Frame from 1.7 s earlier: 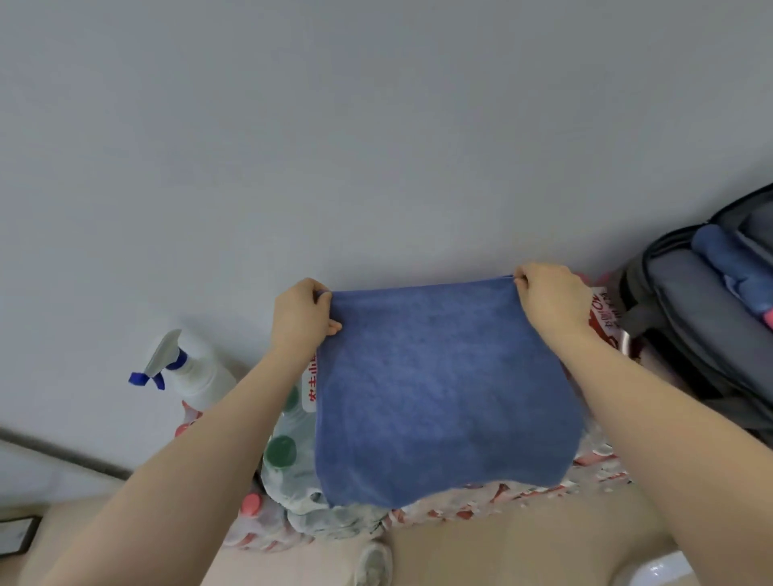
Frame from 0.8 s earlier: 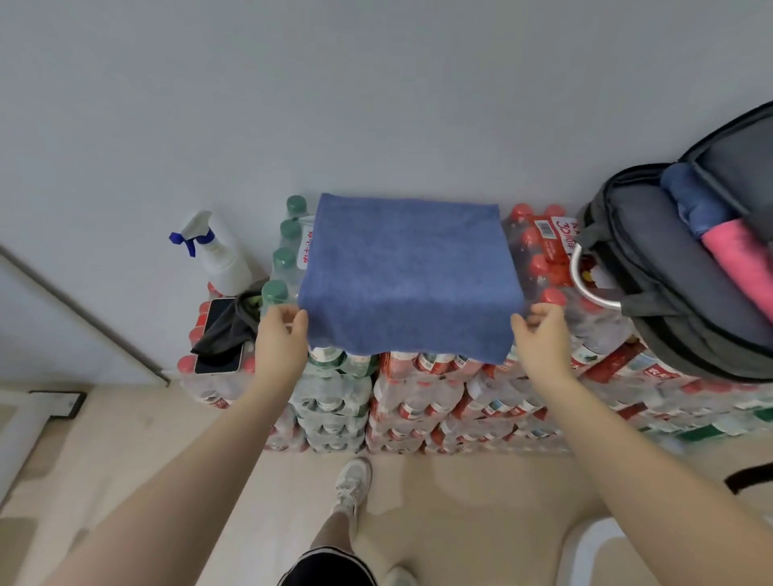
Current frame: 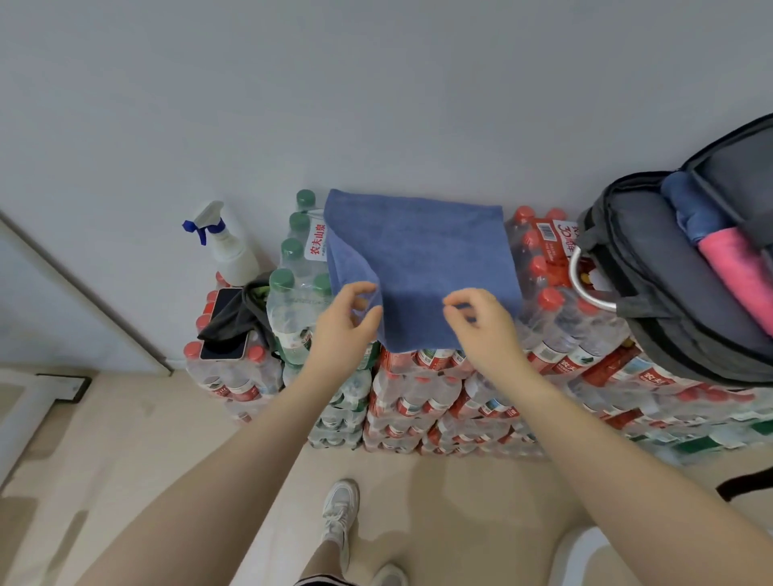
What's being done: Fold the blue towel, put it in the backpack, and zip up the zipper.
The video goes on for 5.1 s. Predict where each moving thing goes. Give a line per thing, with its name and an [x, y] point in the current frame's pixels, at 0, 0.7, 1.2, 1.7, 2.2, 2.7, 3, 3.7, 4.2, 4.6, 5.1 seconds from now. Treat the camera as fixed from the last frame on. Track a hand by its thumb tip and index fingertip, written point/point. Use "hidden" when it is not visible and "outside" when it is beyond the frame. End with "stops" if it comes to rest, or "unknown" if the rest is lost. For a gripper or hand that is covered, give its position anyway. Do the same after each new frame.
blue towel: [420, 268] [409, 268] [404, 268] [411, 269] [414, 278] [438, 279] [441, 253] [426, 248] [415, 239] [422, 244] [424, 234]
left hand: [377, 303]/[374, 284] [354, 285]/[361, 284] [308, 298]/[290, 311] [308, 316]/[315, 327] [335, 319]/[338, 317] [327, 299]/[337, 282] [330, 252]/[345, 240] [343, 196]/[344, 207] [367, 202]/[373, 194] [407, 218]/[383, 197] [465, 232]/[459, 207]
right hand: [448, 302]/[444, 293] [440, 222]/[433, 219] [409, 240]/[400, 237] [441, 317]/[433, 320] [501, 337]/[498, 335] [557, 302]/[556, 301] [549, 253]/[545, 245] [515, 215]/[512, 224] [452, 208]/[463, 188] [459, 224]/[472, 206] [500, 229]/[496, 234]

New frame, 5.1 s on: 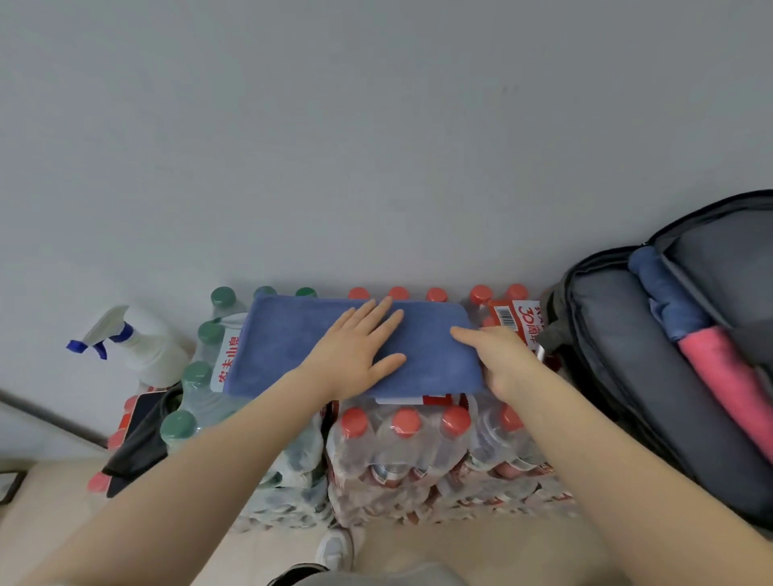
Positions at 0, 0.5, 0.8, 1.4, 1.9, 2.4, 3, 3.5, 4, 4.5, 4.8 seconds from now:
blue towel: [356, 347] [368, 346] [344, 349] [339, 352] [327, 349] [380, 349] [385, 347] [374, 346] [441, 355] [635, 388] [665, 362]
gray backpack: [679, 344] [679, 344] [679, 344] [679, 344] [679, 344] [679, 344] [679, 344] [679, 344] [679, 344] [679, 344] outside
left hand: [401, 354]/[400, 304] [415, 339]/[419, 297] [340, 330]/[361, 304] [340, 303]/[322, 306] [291, 328]/[294, 323] [389, 307]/[387, 310] [386, 404]/[407, 306] [320, 419]/[390, 336] [446, 368]/[444, 266] [660, 385]/[622, 285] [650, 333]/[655, 293]
right hand: [447, 332]/[443, 337] [442, 308]/[441, 315] [370, 324]/[369, 328] [338, 329]/[364, 294] [334, 332]/[367, 297] [417, 325]/[403, 333] [392, 357]/[413, 305] [404, 399]/[395, 353] [461, 341]/[474, 317] [661, 312]/[687, 302] [717, 342]/[771, 298]

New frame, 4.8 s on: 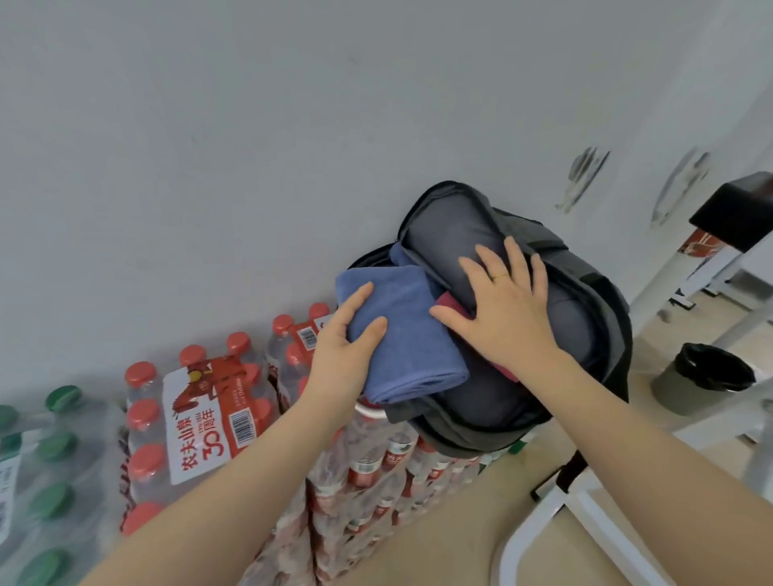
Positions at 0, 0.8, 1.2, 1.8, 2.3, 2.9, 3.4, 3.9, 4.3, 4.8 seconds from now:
blue towel: [402, 332] [434, 324] [438, 313] [433, 306] [435, 313] hidden hidden hidden hidden hidden
gray backpack: [501, 324] [519, 311] [515, 292] [491, 309] [478, 314] [481, 334] [526, 373] [602, 342] [576, 337] [532, 333]
left hand: [386, 313]/[376, 280] [466, 338]/[462, 285] [474, 340]/[475, 298] [444, 330]/[443, 300] [454, 325]/[466, 281] [416, 342]/[455, 320] [524, 394]/[514, 335] [568, 364]/[628, 348] [580, 367]/[575, 338] [529, 445]/[561, 371]
right hand: [432, 303]/[460, 259] [492, 268]/[490, 242] [496, 259]/[494, 229] [484, 324]/[483, 280] [542, 295]/[574, 261] [449, 380]/[443, 376] [561, 438]/[617, 415] [634, 359]/[624, 349] [587, 400]/[584, 404] [568, 428]/[575, 450]

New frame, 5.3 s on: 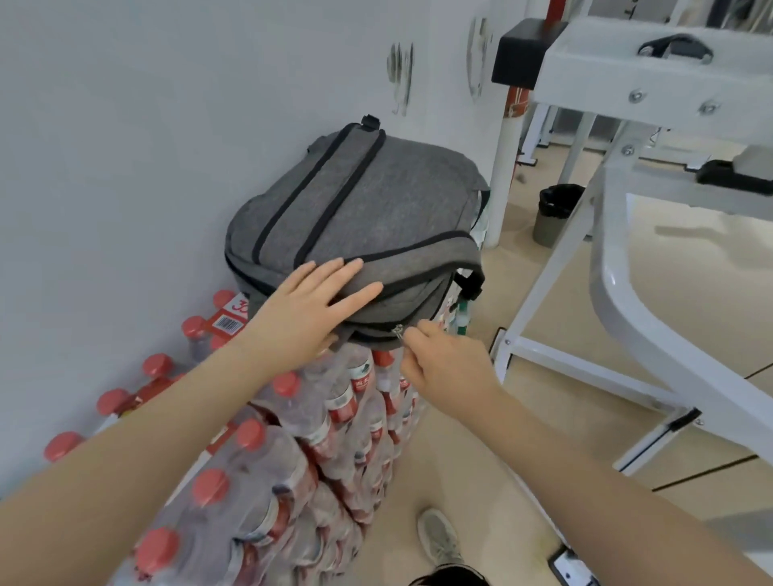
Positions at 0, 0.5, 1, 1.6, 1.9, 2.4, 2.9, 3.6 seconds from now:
left hand: [329, 340]/[370, 281] [296, 319]/[318, 337] [246, 312]/[249, 313] [206, 255]/[207, 259] [207, 262]/[194, 256] [232, 248]/[234, 265] [231, 233]/[230, 249] [206, 214]/[192, 229]
right hand: [406, 346]/[414, 350] [314, 334]/[310, 314] [368, 327]/[346, 309] [219, 244]/[212, 233] [216, 262]/[218, 264] [206, 226]/[217, 227] [255, 190]/[266, 187] [253, 194]/[255, 190]

